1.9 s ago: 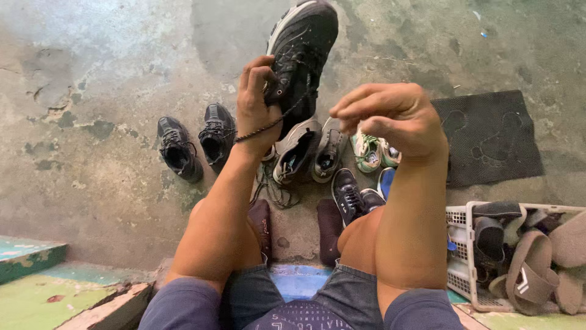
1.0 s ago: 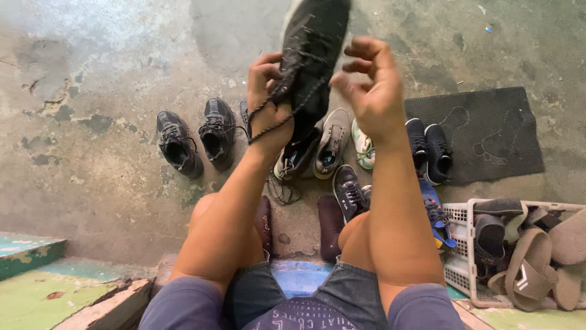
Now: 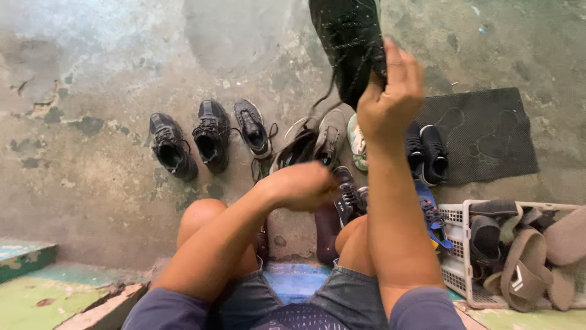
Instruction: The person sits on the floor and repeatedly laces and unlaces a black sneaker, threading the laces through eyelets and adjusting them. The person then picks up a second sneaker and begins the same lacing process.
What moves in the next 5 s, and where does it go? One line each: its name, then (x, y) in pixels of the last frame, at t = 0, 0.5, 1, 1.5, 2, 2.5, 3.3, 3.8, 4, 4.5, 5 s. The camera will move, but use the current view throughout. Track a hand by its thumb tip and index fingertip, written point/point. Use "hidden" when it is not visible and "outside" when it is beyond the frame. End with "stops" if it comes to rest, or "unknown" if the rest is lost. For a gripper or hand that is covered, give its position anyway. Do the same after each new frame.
black sneaker with pale sole: (352, 39) (296, 65) (298, 91) (302, 94) (303, 97) (303, 105) (290, 100) (317, 83) (314, 82) (312, 89) (299, 97)
black speckled shoelace: (342, 46) (300, 65) (304, 83) (295, 84) (295, 90) (296, 98) (274, 80) (310, 71) (311, 71) (304, 75) (297, 87)
left hand: (337, 182)/(335, 168) (301, 86)/(297, 70) (295, 86)/(297, 76) (273, 71)/(272, 66) (268, 64)/(265, 63) (289, 81)/(292, 76) (234, 53)/(236, 63) (280, 76)/(272, 65) (313, 95)/(303, 85) (292, 90)/(288, 88) (285, 85)/(286, 79)
right hand: (376, 68)/(387, 39) (334, 102)/(331, 68) (327, 105)/(318, 78) (328, 102)/(317, 85) (330, 103)/(319, 87) (330, 107)/(317, 90) (322, 108)/(315, 93) (345, 89)/(347, 73) (338, 94)/(337, 77) (343, 95)/(338, 78) (326, 106)/(316, 89)

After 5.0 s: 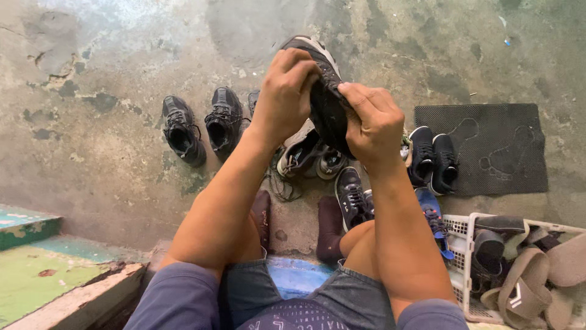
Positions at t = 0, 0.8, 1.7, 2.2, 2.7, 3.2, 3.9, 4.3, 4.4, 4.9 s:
black sneaker with pale sole: (324, 92) (315, 90) (323, 100) (321, 96) (323, 97) (339, 74) (343, 85) (338, 93) (338, 91) (297, 81)
black speckled shoelace: (323, 81) (307, 81) (328, 85) (300, 72) (282, 78) (323, 65) (335, 82) (334, 89) (335, 88) (327, 82)
left hand: (310, 77)/(312, 72) (280, 50)/(282, 29) (311, 89)/(319, 75) (284, 62)/(290, 39) (233, 37)/(238, 37) (334, 98)/(299, 53) (333, 124)/(309, 45) (323, 120)/(323, 51) (320, 115)/(325, 53) (268, 77)/(275, 75)
right hand: (351, 103)/(343, 85) (350, 104)/(343, 85) (348, 111)/(341, 92) (349, 109)/(342, 91) (352, 111)/(348, 91) (363, 98)/(369, 86) (350, 99)/(361, 75) (347, 97)/(353, 94) (346, 95)/(352, 92) (386, 121)/(381, 126)

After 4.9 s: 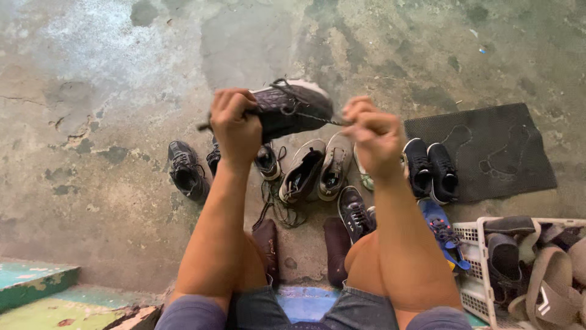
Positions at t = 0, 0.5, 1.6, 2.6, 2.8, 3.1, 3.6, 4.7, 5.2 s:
black sneaker with pale sole: (273, 109) (269, 103) (261, 91) (301, 112) (300, 109) (295, 109) (276, 104) (287, 108) (275, 105)
black speckled shoelace: (299, 106) (299, 108) (279, 108) (311, 110) (314, 108) (314, 110) (297, 109) (308, 113) (313, 100)
left hand: (247, 109)/(252, 106) (251, 107)/(253, 109) (233, 102)/(234, 102) (284, 118)/(286, 121) (282, 121)/(285, 120) (280, 117)/(282, 120) (255, 110)/(261, 114) (269, 115)/(273, 118) (252, 110)/(256, 113)
right hand: (355, 134)/(352, 139) (347, 109)/(372, 106) (326, 212)/(290, 204) (324, 113)/(327, 108) (328, 113)/(332, 102) (327, 107)/(330, 100) (330, 100)/(337, 95) (333, 110)/(334, 84) (379, 81)/(383, 78)

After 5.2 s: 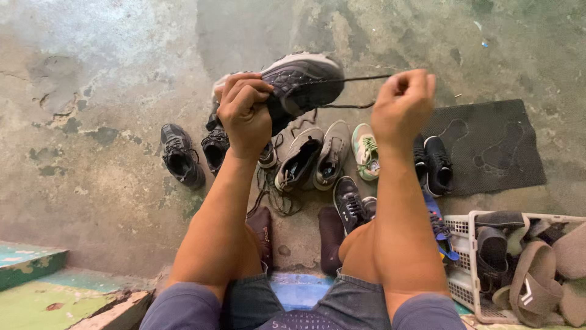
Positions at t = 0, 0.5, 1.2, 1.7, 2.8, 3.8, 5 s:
black sneaker with pale sole: (282, 92) (295, 97) (300, 101) (291, 95) (299, 89) (317, 82) (318, 92)
black speckled shoelace: (320, 88) (317, 94) (320, 100) (322, 113) (322, 101) (333, 82) (335, 90)
left hand: (258, 96)/(263, 99) (269, 101)/(274, 102) (279, 104)/(280, 108) (260, 101)/(266, 102) (268, 99)/(271, 100) (289, 108)/(287, 108) (304, 122)/(308, 118)
right hand: (391, 71)/(395, 69) (344, 83)/(348, 85) (324, 100)/(326, 92) (376, 75)/(379, 78) (329, 99)/(333, 96) (342, 88)/(348, 76) (351, 85)/(356, 85)

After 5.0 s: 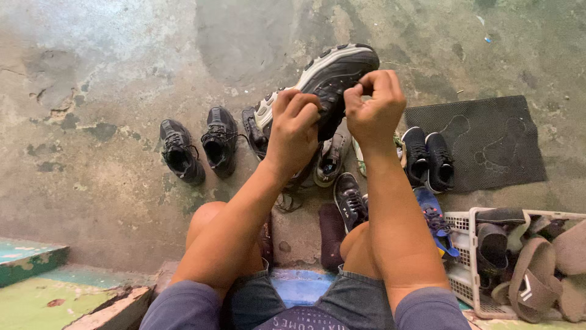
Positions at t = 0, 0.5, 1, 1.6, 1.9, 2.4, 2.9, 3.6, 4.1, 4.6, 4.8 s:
black sneaker with pale sole: (323, 90) (317, 77) (317, 89) (310, 81) (310, 73) (313, 86) (329, 93) (315, 110) (304, 111) (304, 112) (307, 106)
black speckled shoelace: (341, 88) (325, 72) (324, 80) (316, 68) (316, 63) (313, 68) (339, 82) (332, 95) (324, 96) (323, 99) (330, 92)
left hand: (308, 120)/(313, 116) (297, 108)/(292, 100) (297, 108)/(293, 99) (308, 106)/(300, 106) (310, 110)/(302, 109) (308, 107)/(300, 103) (323, 118)/(323, 110) (306, 111)/(318, 94) (296, 109)/(310, 96) stops
right hand: (356, 84)/(361, 83) (335, 85)/(345, 84) (329, 110)/(338, 119) (323, 100)/(326, 85) (325, 94)/(330, 68) (319, 108)/(312, 100) (347, 84)/(349, 79) (342, 94)/(345, 89) (335, 101)/(333, 91) (336, 103)/(333, 95) (345, 88)/(347, 84)

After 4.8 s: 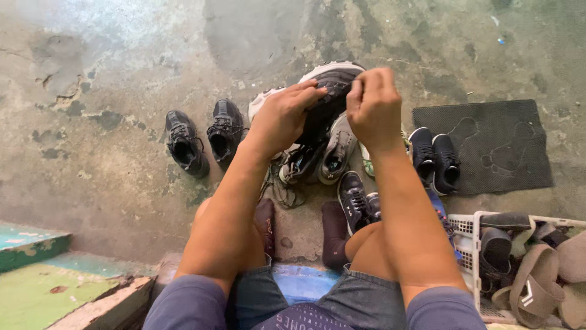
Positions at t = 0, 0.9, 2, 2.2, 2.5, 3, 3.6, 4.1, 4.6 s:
black sneaker with pale sole: (317, 101) (322, 107) (338, 125) (328, 121) (321, 123) (335, 124) (317, 124) (325, 120) (310, 111)
black speckled shoelace: (341, 88) (341, 94) (376, 95) (357, 99) (350, 111) (370, 102) (345, 100) (357, 97) (341, 105)
left hand: (304, 107)/(322, 91) (306, 109)/(322, 95) (320, 122)/(339, 106) (319, 114)/(332, 101) (308, 115)/(308, 106) (317, 119)/(321, 110) (306, 113)/(307, 102) (313, 111)/(311, 103) (298, 89)/(283, 82)
right hand: (355, 84)/(358, 80) (349, 88)/(350, 85) (424, 57)/(431, 56) (372, 92)/(369, 74) (357, 92)/(359, 90) (420, 58)/(421, 61) (357, 87)/(361, 87) (375, 71)/(380, 60) (345, 92)/(348, 91)

